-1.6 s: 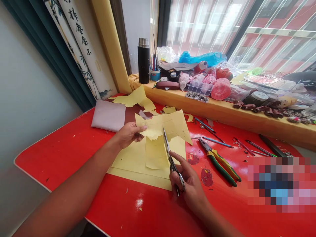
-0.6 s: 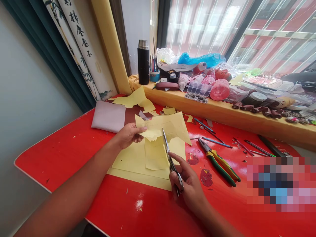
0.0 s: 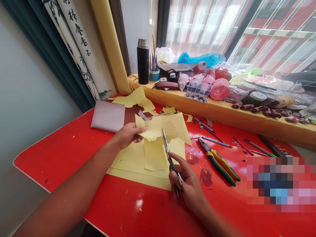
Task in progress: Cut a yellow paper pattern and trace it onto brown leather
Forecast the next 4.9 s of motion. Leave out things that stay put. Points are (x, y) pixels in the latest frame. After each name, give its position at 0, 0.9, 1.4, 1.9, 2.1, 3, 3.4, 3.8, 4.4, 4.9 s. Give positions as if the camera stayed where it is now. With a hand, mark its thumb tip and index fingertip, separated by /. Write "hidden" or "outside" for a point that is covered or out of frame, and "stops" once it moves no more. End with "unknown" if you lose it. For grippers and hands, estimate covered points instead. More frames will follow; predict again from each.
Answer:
left hand: (148, 129)/(144, 131) (149, 130)/(147, 132) (149, 130)/(146, 133) (150, 131)/(146, 134) (150, 131)/(147, 134) (150, 132)/(148, 135) (150, 133)/(148, 136) (150, 133)/(148, 137) (151, 134)/(148, 136) (149, 131)/(146, 134)

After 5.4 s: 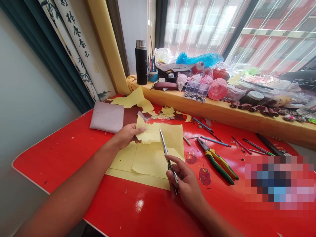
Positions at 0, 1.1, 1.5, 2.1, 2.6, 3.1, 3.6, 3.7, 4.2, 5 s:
metal scissors with dark handles: (168, 161) (169, 164) (178, 158) (175, 161) (178, 158) (171, 158) (161, 164) (161, 164) (163, 162) (164, 162)
yellow paper pattern sheet: (157, 134) (152, 143) (156, 161) (155, 164) (161, 158) (150, 136) (151, 133) (151, 133) (152, 133) (153, 135)
left hand: (148, 128)/(145, 132) (147, 126)/(146, 127) (154, 137)/(151, 138) (158, 140)/(157, 142) (160, 142)/(153, 150) (148, 125)/(141, 132) (144, 123)/(138, 131) (145, 124)/(139, 131) (147, 125)/(140, 133) (149, 128)/(143, 135)
right hand: (166, 167)/(164, 158) (166, 171)/(162, 163) (174, 157)/(172, 152) (169, 161)/(169, 165) (173, 158)/(173, 161) (173, 168)/(168, 155) (165, 179)/(159, 161) (164, 178)/(158, 161) (166, 174)/(161, 159) (166, 173)/(161, 158)

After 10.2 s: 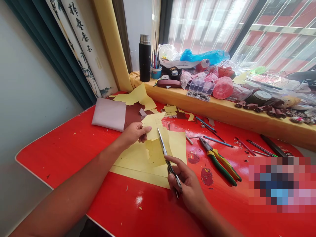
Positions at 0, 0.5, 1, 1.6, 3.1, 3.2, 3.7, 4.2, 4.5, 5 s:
left hand: (154, 128)/(147, 134) (155, 128)/(147, 134) (155, 129)/(147, 135) (156, 130)/(148, 136) (152, 125)/(150, 127) (152, 126)/(150, 128) (155, 129)/(152, 131) (153, 129)/(152, 130) (153, 126)/(152, 128) (152, 125)/(151, 127)

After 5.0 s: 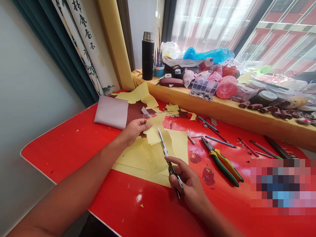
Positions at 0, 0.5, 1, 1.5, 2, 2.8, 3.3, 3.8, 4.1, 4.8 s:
left hand: (154, 124)/(153, 126) (154, 124)/(153, 126) (155, 124)/(153, 125) (155, 124)/(152, 126) (155, 124)/(152, 126) (159, 131)/(157, 133) (159, 132)/(157, 136) (158, 129)/(155, 133) (156, 125)/(154, 127) (156, 123)/(152, 125)
right hand: (170, 172)/(164, 160) (169, 172)/(163, 160) (170, 172)/(163, 160) (169, 171)/(163, 159) (168, 171)/(163, 160) (173, 167)/(168, 156) (175, 165)/(168, 154) (172, 167)/(167, 156) (169, 171)/(164, 159) (170, 173)/(164, 161)

